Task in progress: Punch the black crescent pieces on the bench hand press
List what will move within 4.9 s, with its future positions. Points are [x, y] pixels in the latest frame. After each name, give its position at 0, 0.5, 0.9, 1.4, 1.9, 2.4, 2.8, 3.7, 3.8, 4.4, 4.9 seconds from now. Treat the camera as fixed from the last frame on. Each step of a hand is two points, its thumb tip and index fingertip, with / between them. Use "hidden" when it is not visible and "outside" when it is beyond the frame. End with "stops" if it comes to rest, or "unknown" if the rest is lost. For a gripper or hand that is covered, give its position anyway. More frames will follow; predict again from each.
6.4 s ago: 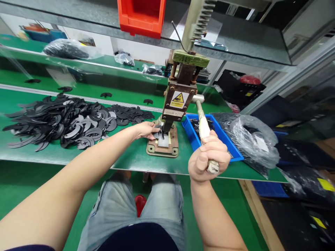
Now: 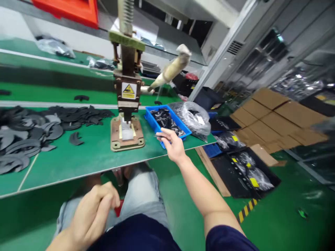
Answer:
cream taped press lever: [170, 71] [170, 71] [170, 71] [170, 71] [170, 71] [169, 72] [162, 106] [157, 114] stops
small black clip: [159, 136] [124, 177] [126, 175] [124, 177] [120, 126] [127, 125] stops
narrow black crescent piece: [75, 139] [75, 139] [75, 139] [75, 139] [75, 139] [75, 139] [75, 139] [90, 127] [93, 121] [124, 121] [126, 121]
left hand: [113, 189]/[115, 198] [120, 182]/[122, 176] [121, 183]/[122, 177] [126, 180]/[125, 178] [119, 126]/[118, 127] [124, 126]/[127, 128] [123, 128]/[127, 128] [91, 134]/[87, 132] [98, 130]/[92, 128] [126, 121]/[119, 127] [127, 123]/[123, 126]
right hand: [162, 138]/[160, 128] [131, 177]/[127, 162] [132, 178]/[128, 162] [129, 181]/[120, 169] [178, 88]/[187, 60] [179, 49]/[170, 53] [158, 110]/[160, 118] [153, 126]/[155, 130] stops

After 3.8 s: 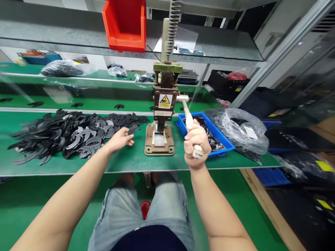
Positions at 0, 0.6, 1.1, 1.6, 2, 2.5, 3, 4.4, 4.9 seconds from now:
cream taped press lever: [191, 125] [191, 126] [192, 126] [189, 123] [189, 124] [190, 124] [189, 124] [205, 83] [205, 83]
small black clip: [160, 132] [160, 132] [160, 132] [160, 132] [160, 132] [160, 132] [160, 132] [151, 145] [152, 190]
narrow black crescent piece: [133, 129] [157, 131] [159, 131] [154, 132] [154, 132] [154, 132] [154, 132] [149, 144] [148, 195]
wide black crescent piece: hidden hidden hidden hidden [90, 139] [120, 128] [151, 133] [143, 145] [140, 189]
left hand: [136, 136]/[132, 134] [158, 130]/[152, 135] [159, 132]/[156, 134] [137, 140]/[137, 140] [96, 141]/[95, 133] [122, 126]/[121, 131] [155, 132]/[150, 134] [147, 141]/[140, 147] [145, 187]/[137, 190]
right hand: [187, 141]/[187, 145] [187, 142]/[187, 145] [187, 141]/[188, 145] [186, 140]/[187, 143] [186, 140]/[188, 143] [187, 140]/[188, 144] [187, 140]/[189, 144] [170, 144]/[172, 135] [144, 190]/[148, 187]

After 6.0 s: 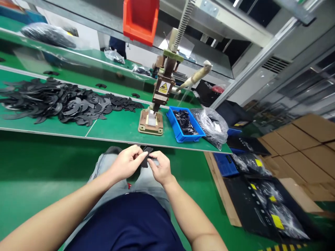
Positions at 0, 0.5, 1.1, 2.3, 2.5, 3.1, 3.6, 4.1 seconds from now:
small black clip: [148, 156] [140, 152] [141, 147] hidden hidden hidden hidden hidden
narrow black crescent piece: [148, 152] [139, 150] [139, 143] hidden hidden hidden hidden hidden
wide black crescent piece: [143, 156] [135, 152] [134, 149] hidden hidden hidden hidden hidden
small black clip: hidden hidden hidden hidden hidden [186, 121] [191, 123] [157, 133]
left hand: [147, 152]/[139, 160] [138, 148]/[128, 156] [135, 142]/[130, 147] [134, 129]/[129, 133] [134, 130]/[129, 133] [133, 129]/[129, 131] [133, 129]/[129, 131] [150, 141]/[151, 136]
right hand: [149, 160]/[148, 157] [139, 155]/[138, 154] [138, 152]/[137, 150] [183, 102]/[185, 100] [184, 113]/[185, 112] [181, 125]/[184, 123] [190, 125]/[189, 122] [160, 142]/[160, 136]

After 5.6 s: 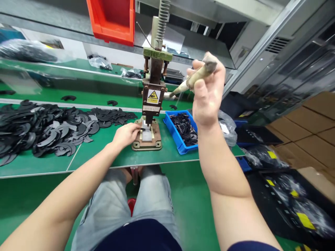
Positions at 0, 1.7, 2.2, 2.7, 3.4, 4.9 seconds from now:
cream taped press lever: [193, 79] [175, 117] hidden hidden [177, 119] hidden
narrow black crescent piece: hidden [84, 137] [107, 129] [121, 130] [143, 126] hidden
left hand: [138, 130]/[140, 129] [89, 141]/[85, 133] [104, 136]/[104, 135] [125, 131]/[120, 134] [147, 125]/[141, 128] [104, 148]/[105, 145]
right hand: [200, 82]/[197, 61] [169, 133]/[175, 134] unknown

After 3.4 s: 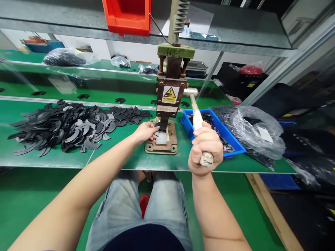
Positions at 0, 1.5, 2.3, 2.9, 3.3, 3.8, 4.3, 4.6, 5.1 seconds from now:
cream taped press lever: [199, 125] hidden hidden [197, 123] [197, 124] [196, 123] [208, 110] [232, 67] [232, 67]
small black clip: [162, 131] [162, 131] [162, 131] [162, 131] [162, 131] [162, 131] [162, 131] [150, 140] [142, 169]
narrow black crescent piece: [158, 128] hidden [160, 129] [160, 129] [160, 129] [160, 129] [160, 129] [152, 139] [145, 165]
wide black crescent piece: hidden [112, 141] [116, 136] [154, 129] [154, 129] [155, 130] [153, 131] [142, 141] [134, 167]
left hand: [162, 127]/[155, 130] [117, 150]/[119, 146] [122, 136]/[122, 142] [159, 127]/[153, 129] [159, 128]/[152, 129] [158, 129]/[154, 130] [158, 127]/[151, 132] [145, 137]/[139, 142] [132, 165]/[130, 165]

